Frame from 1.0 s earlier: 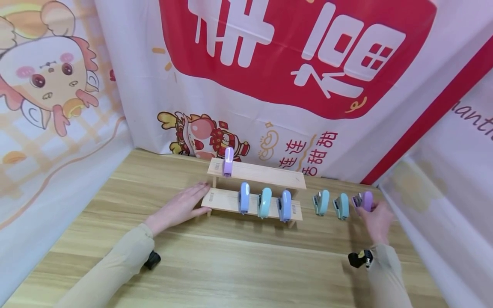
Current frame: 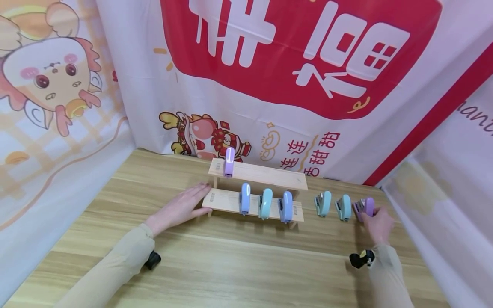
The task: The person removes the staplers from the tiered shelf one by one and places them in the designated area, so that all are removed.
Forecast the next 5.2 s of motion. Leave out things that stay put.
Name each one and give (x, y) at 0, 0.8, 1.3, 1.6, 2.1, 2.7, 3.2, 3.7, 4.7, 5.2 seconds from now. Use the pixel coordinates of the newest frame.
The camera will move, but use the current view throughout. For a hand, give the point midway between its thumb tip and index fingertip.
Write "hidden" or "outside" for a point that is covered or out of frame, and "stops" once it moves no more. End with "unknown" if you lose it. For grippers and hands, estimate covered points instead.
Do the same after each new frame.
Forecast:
right hand: (364, 214) (363, 216) (362, 217) (362, 216) (370, 212) (360, 202) (338, 192) (310, 182) (259, 173) (240, 170)

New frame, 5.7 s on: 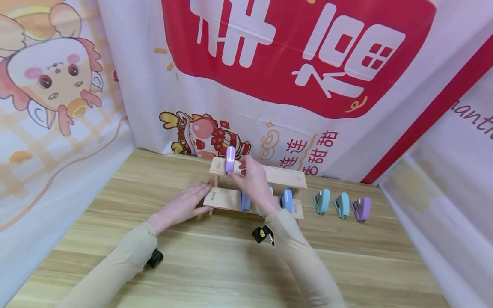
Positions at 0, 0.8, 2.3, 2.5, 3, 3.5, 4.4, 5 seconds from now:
purple stapler: (230, 160) (230, 159) (233, 158) (234, 158) (241, 158) (256, 158) (293, 162) (316, 170)
right hand: (231, 168) (226, 165) (229, 164) (230, 164) (238, 164) (252, 164) (286, 168) (309, 175)

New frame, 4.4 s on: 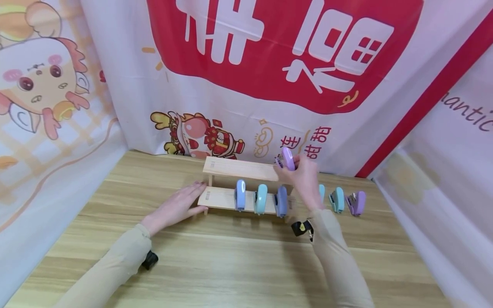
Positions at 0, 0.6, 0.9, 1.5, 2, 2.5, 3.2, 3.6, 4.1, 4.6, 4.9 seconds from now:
purple stapler: (287, 159) (310, 166) (323, 170) (351, 179) (367, 185) (376, 189) (381, 196) (378, 197) (376, 199) (373, 202) (373, 203)
right hand: (279, 165) (303, 172) (318, 175) (346, 184) (361, 191) (370, 196) (374, 205) (373, 207) (371, 210) stops

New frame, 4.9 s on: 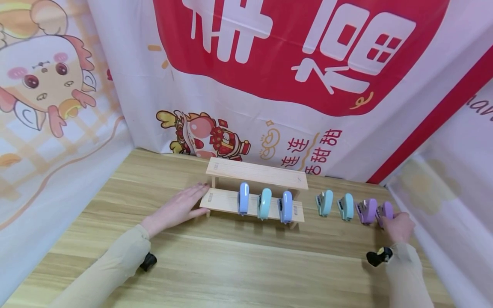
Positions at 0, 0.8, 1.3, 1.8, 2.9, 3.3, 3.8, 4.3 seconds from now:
right hand: (381, 222) (387, 214) (391, 217) (374, 215) (323, 212) (308, 211) (289, 210) (281, 209)

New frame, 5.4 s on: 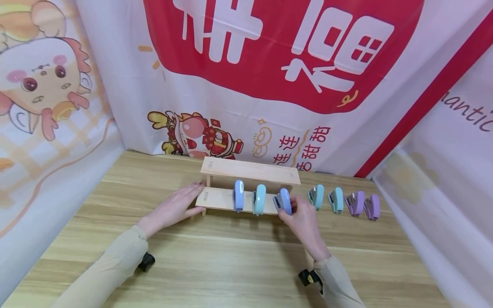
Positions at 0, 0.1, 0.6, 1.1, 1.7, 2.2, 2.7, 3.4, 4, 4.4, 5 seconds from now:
blue stapler: (283, 202) (284, 202) (295, 204) (311, 209) (324, 216) (327, 220) (326, 223) (324, 225) stops
right hand: (280, 206) (281, 206) (293, 209) (309, 214) (321, 220) (324, 223) (323, 226) (322, 228) (321, 230) (321, 231) (323, 223)

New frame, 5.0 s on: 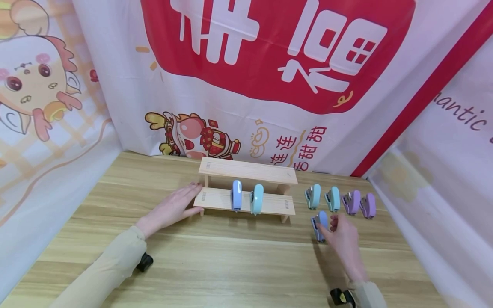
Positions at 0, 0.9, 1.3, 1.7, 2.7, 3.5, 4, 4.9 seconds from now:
mint green stapler: (257, 198) (257, 198) (257, 198) (257, 198) (257, 197) (258, 197) (261, 197) (287, 199)
right hand: (320, 221) (290, 206) (275, 202) (262, 202) (251, 200) (252, 200) (257, 199) (284, 201)

